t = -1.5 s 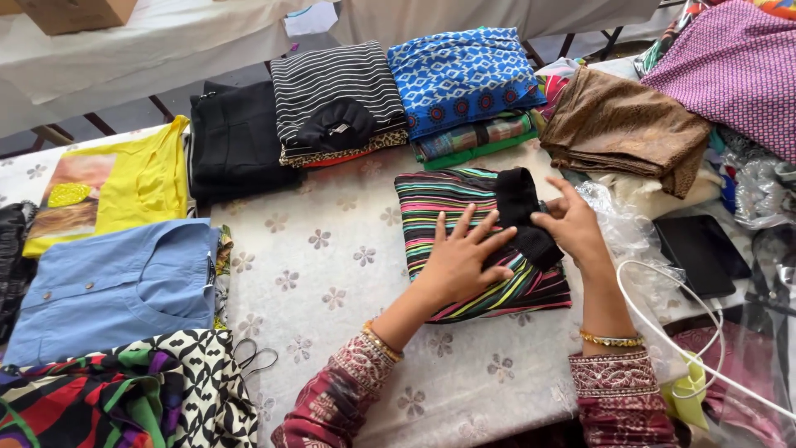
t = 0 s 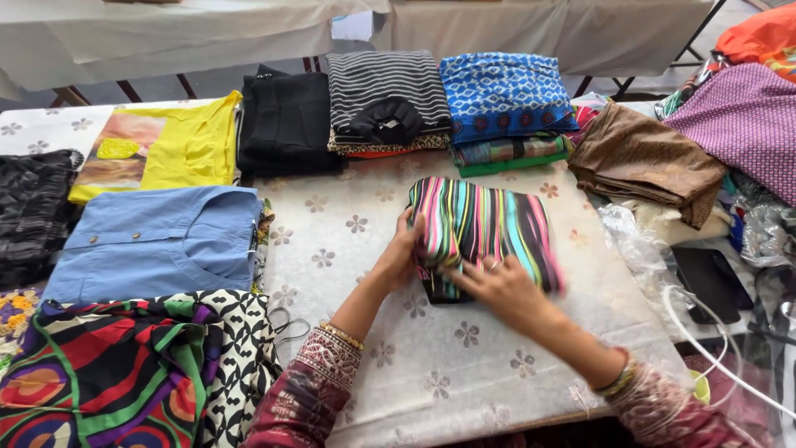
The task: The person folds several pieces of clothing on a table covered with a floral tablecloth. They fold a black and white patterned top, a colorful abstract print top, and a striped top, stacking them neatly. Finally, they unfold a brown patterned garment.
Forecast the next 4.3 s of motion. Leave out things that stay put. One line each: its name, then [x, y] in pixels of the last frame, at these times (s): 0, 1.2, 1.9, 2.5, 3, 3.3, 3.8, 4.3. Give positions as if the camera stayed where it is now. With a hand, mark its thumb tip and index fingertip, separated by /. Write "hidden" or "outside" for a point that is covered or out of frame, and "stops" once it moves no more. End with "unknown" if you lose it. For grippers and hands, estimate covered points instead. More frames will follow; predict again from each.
multicolored striped top: [485, 236] [487, 241] [490, 244] [497, 241] [504, 248] [515, 268] [526, 285] [534, 287]
left hand: [418, 211]/[419, 205] [461, 320]/[480, 281] [444, 305]/[463, 289] [444, 308]/[458, 290] [461, 214]/[456, 199] [460, 232]/[455, 194] [470, 270]/[471, 231] [471, 286]/[488, 235]
right hand: [479, 279]/[440, 266] [538, 306]/[516, 281] [544, 307]/[518, 288] [496, 312]/[472, 278] [496, 303]/[478, 284] [543, 303]/[519, 298] [598, 315]/[626, 283] [564, 313]/[596, 267]

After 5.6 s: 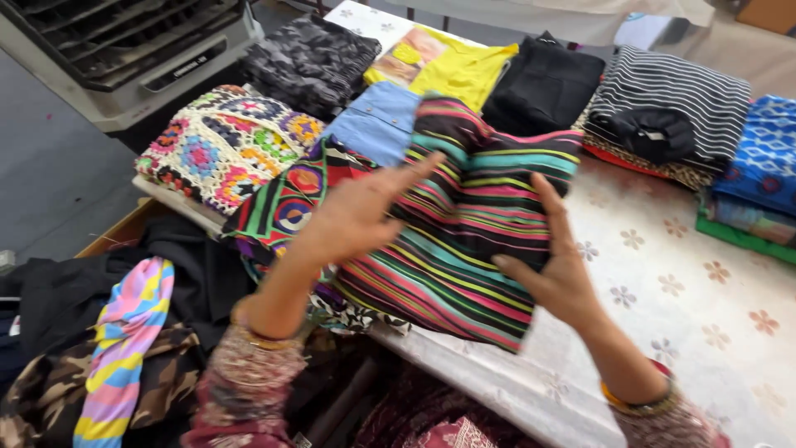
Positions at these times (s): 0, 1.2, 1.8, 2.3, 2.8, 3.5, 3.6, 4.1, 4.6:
multicolored striped top: [463, 224] [528, 209] stops
left hand: [391, 225]/[437, 149] [493, 190]/[547, 127] [659, 306]/[717, 288] outside outside outside outside [751, 225]/[774, 208] outside
right hand: [496, 260]/[537, 177] outside outside outside outside outside outside outside outside

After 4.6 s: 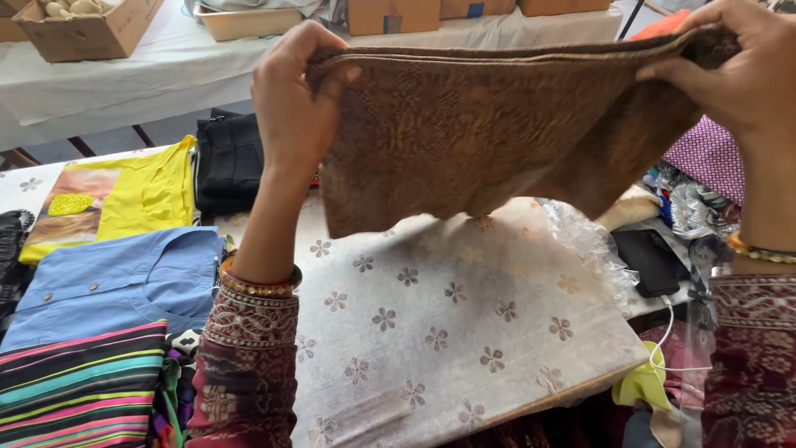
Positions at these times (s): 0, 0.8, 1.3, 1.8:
brown snakeskin-patterned garment: [498, 131] [486, 164] [498, 155] [492, 171]
left hand: [353, 69]/[336, 50] [319, 42]/[312, 43] [319, 65]/[322, 42] [336, 65]/[329, 62]
right hand: [662, 53]/[688, 32] [715, 47]/[725, 47] [726, 45]/[739, 15] [738, 56]/[755, 37]

